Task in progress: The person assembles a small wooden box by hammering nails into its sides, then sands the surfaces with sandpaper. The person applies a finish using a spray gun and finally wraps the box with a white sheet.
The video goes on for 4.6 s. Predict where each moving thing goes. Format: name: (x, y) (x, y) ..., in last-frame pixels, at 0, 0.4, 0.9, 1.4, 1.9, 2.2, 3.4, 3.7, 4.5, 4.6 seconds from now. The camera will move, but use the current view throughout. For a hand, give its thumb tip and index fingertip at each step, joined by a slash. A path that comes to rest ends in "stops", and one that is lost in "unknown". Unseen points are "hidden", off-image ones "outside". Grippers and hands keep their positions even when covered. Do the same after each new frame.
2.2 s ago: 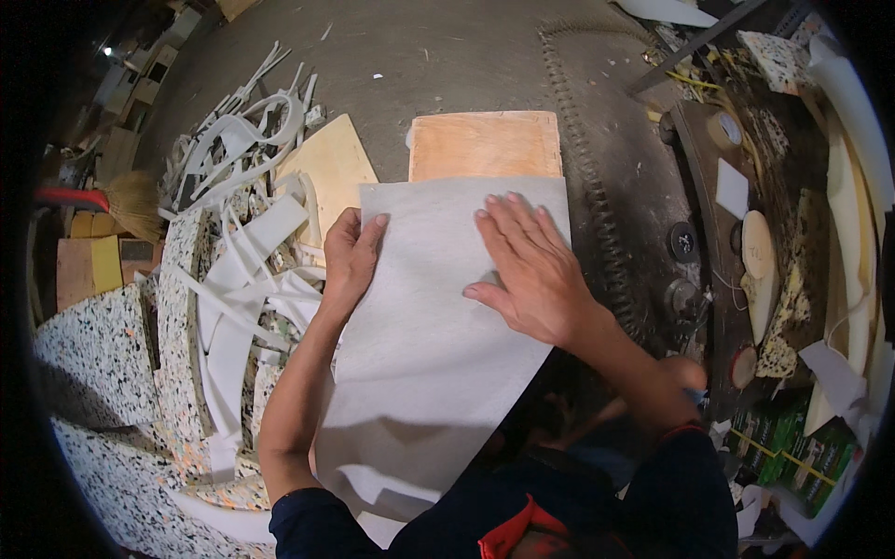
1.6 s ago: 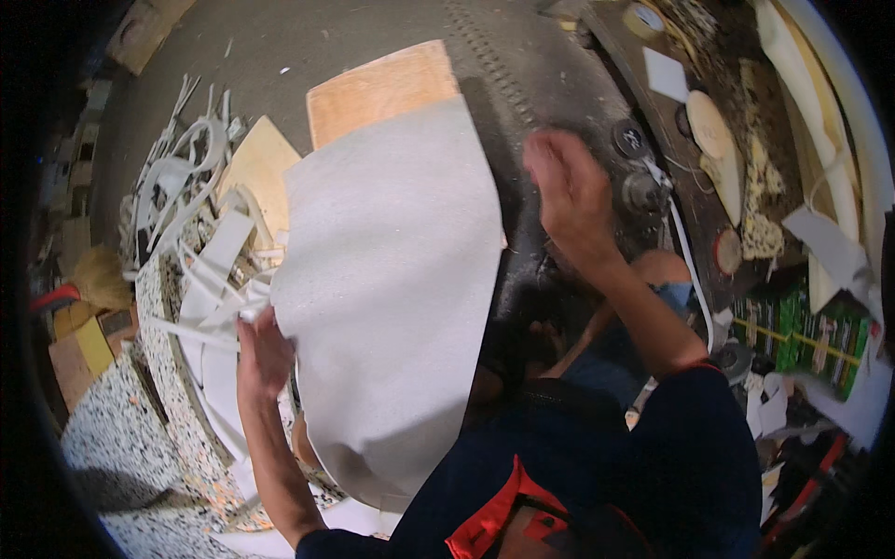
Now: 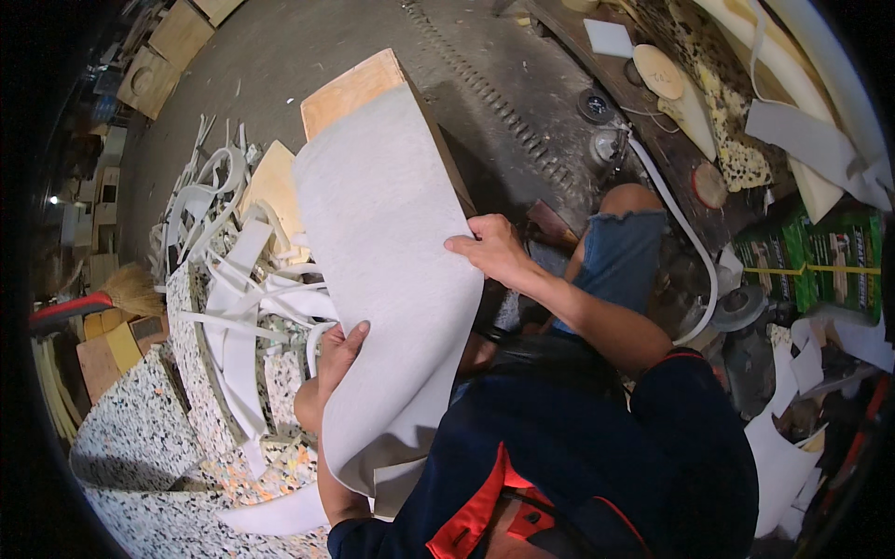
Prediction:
white sheet: (399, 300) (400, 281) (400, 263) (385, 247) (376, 239) (379, 238) (368, 231) (365, 231) (382, 230) (383, 230)
left hand: (365, 326)/(372, 320) (379, 305)/(385, 305) (323, 257)/(343, 264) (298, 173)/(302, 185) (289, 225)/(282, 217) (268, 225)/(265, 214) (265, 194)/(274, 188) (274, 201)/(280, 194) (296, 179)/(304, 183) (297, 178)/(304, 183)
right hand: (449, 242)/(467, 251) (456, 230)/(475, 235) (430, 139)/(451, 116) (440, 144)/(460, 135) (442, 124)/(454, 109) (417, 118)/(426, 97) (409, 125)/(420, 117) (417, 114)/(425, 103) stops

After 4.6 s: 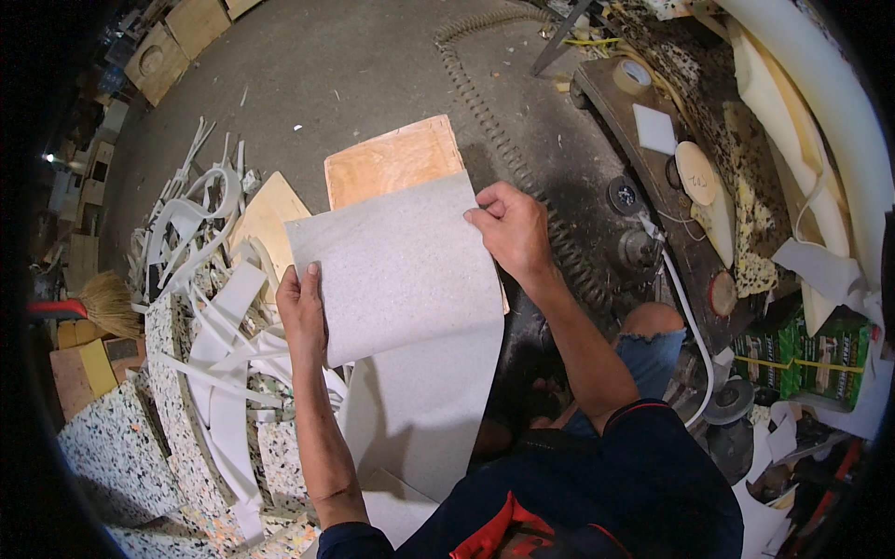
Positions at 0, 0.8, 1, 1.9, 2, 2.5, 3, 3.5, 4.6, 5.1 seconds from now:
white sheet: (413, 342) (410, 350) (410, 351) (409, 364) (409, 370) (417, 396) (420, 396) (415, 393) (439, 380) (444, 367)
left hand: (312, 263)/(319, 267) (323, 265)/(335, 271) (326, 264)/(336, 274) (341, 361)/(344, 353) (334, 360)/(339, 357) (291, 360)/(308, 344) (331, 373)/(337, 382) (338, 372)/(345, 379) (513, 257)/(463, 205) (456, 254)/(419, 216)
right hand: (469, 212)/(481, 201) (421, 258)/(442, 187) (383, 280)/(386, 212) (492, 335)/(501, 326) (468, 336)/(465, 336) (447, 335)/(446, 344) (476, 350)/(479, 361) (476, 350)/(479, 360) (493, 345)/(487, 351) (502, 326)/(515, 303)

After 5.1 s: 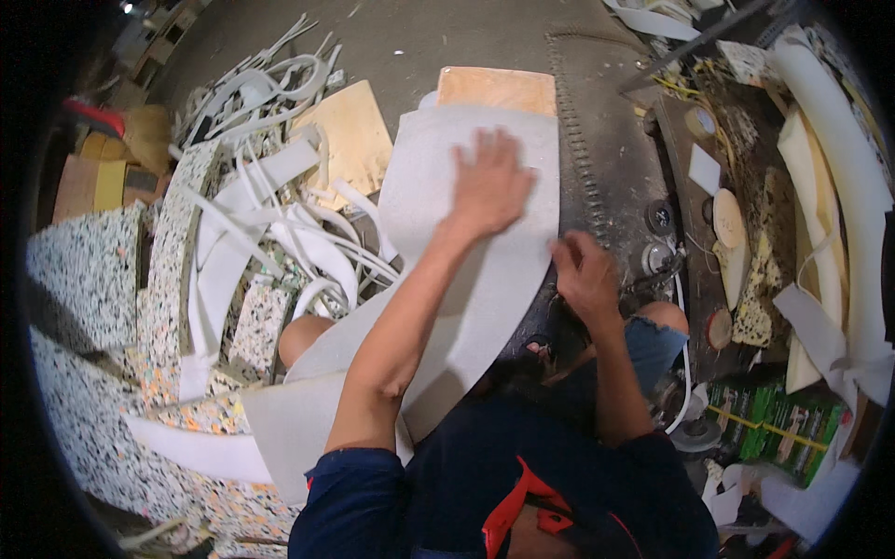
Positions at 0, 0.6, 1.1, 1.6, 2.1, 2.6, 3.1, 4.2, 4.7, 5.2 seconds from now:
white sheet: (468, 279) (473, 259) (476, 263) (472, 285) (454, 252) (433, 222) (436, 206) (253, 123) (240, 88) (135, 106)
small wooden box: (495, 101) (495, 101) (495, 101) (495, 101) (495, 101) (537, 202) (517, 260) stops
left hand: (528, 176)/(506, 139) (477, 170)/(456, 134) (475, 135)/(447, 105) (478, 183)/(454, 145) (368, 183)/(385, 184) (335, 125)/(379, 125) (362, 236)/(329, 216) unknown
right hand: (546, 245)/(560, 236) (485, 128)/(533, 104) (505, 140)/(541, 114) (498, 193)/(504, 152) (573, 205)/(563, 212) (584, 161)/(546, 165) (553, 212)/(548, 223) (484, 68)/(469, 77) (395, 66)/(385, 24) (428, 41)/(444, 22)

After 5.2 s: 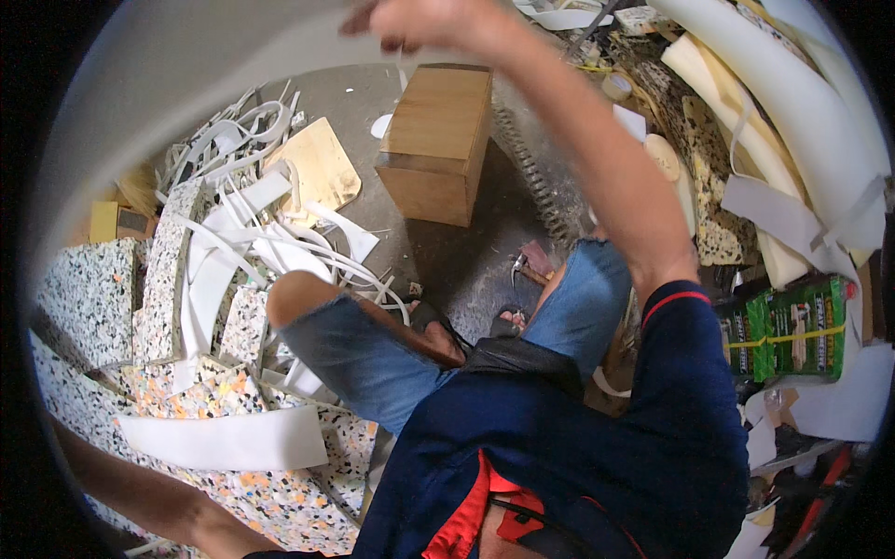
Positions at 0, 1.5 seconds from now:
white sheet: (196, 63) (392, 215)
right hand: (347, 30)/(356, 23) (401, 215)/(394, 218)

